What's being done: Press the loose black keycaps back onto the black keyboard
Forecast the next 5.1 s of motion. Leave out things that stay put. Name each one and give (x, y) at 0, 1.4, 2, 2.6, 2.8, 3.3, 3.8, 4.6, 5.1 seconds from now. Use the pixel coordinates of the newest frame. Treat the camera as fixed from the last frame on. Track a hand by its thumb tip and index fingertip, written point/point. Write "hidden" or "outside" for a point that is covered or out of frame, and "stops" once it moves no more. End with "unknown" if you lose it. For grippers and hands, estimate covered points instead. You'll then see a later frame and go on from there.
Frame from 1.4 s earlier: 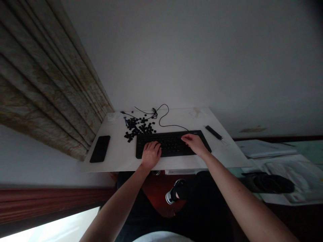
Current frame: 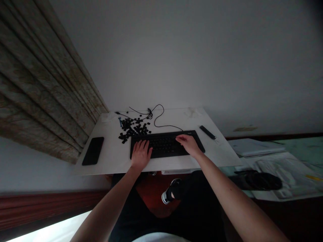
small black keycap: (176, 139) (167, 138) stops
left hand: (151, 149)/(149, 142) (151, 148)/(150, 142) (150, 149)/(150, 143) (121, 135)/(122, 133) (121, 135)/(123, 134) (127, 139)/(130, 139) (131, 147)/(140, 143) (141, 147)/(149, 142) (145, 146)/(150, 143)
right hand: (176, 138)/(175, 139) (166, 139)/(166, 139) stops

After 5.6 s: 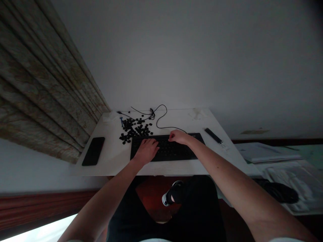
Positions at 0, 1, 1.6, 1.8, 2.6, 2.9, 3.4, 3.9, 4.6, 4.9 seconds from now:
small black keycap: (169, 141) (169, 140) (169, 140) (169, 140) (169, 140) (169, 140) (166, 135) (161, 132) (158, 133) (158, 133)
left hand: (158, 148)/(159, 145) (127, 148)/(130, 145) (124, 149)/(128, 146) (126, 149)/(129, 146) (127, 149)/(131, 147) (127, 149)/(131, 147) (126, 144)/(128, 139) (128, 140)/(129, 138) (130, 139)/(133, 135) (145, 133)/(148, 129)
right hand: (168, 142)/(169, 141) (169, 141)/(169, 142) (169, 142)/(169, 142) (169, 142)/(169, 141) (168, 142)/(169, 141) (169, 142)/(169, 142) (165, 135)/(165, 136) (161, 132)/(161, 133) (163, 132)/(160, 131) (157, 134)/(155, 132)

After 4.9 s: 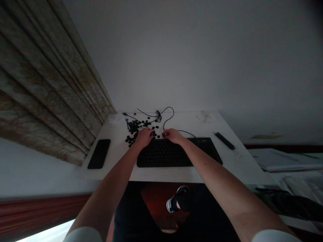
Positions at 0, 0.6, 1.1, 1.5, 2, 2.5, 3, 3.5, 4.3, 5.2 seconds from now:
small black keycap: (164, 135) (170, 136) (172, 141) (173, 141) (172, 141) (170, 141) (167, 141) (166, 142) (192, 137) (190, 137)
left hand: (152, 136)/(155, 132) (156, 136)/(157, 134) (158, 141)/(161, 136) (160, 144)/(159, 142) (159, 145)/(159, 142) (163, 147)/(158, 145) (160, 147)/(156, 147) (158, 147)/(154, 147) (156, 149)/(154, 147) (158, 151)/(153, 150)
right hand: (164, 138)/(162, 135) (169, 136)/(167, 134) (173, 142)/(170, 140) (173, 143)/(170, 140) (172, 143)/(169, 141) (169, 144)/(166, 141) (166, 143)/(164, 140) (165, 145)/(162, 143) (191, 139)/(191, 137) (189, 139)/(188, 138)

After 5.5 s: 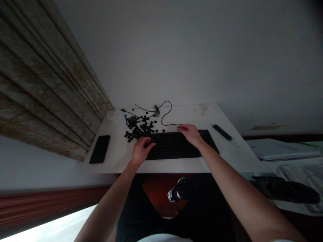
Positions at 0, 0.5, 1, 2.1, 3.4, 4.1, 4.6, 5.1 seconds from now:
small black keycap: (178, 127) (167, 128) (165, 129) hidden hidden hidden hidden hidden
small black keycap: hidden hidden hidden (133, 117) (154, 128) (153, 138) (149, 136) (147, 136)
left hand: (154, 143)/(151, 141) (144, 136)/(146, 137) (158, 142)/(159, 141) (133, 118)/(134, 116) (152, 128)/(154, 127) (145, 137)/(148, 137) (141, 142)/(143, 139) (140, 142)/(143, 139)
right hand: (178, 129)/(176, 129) (167, 128)/(166, 128) (156, 140)/(154, 141) (163, 129)/(162, 130) (160, 131)/(157, 129) (152, 139)/(154, 140) (149, 138)/(149, 137) (147, 138)/(147, 138)

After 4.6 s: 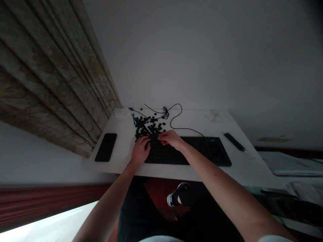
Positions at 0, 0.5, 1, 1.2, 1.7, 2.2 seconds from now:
left hand: (149, 144)/(152, 141) (148, 144)/(151, 140) (148, 144)/(152, 141) (149, 144)/(152, 141) (151, 141)/(153, 138) (154, 140)/(153, 139)

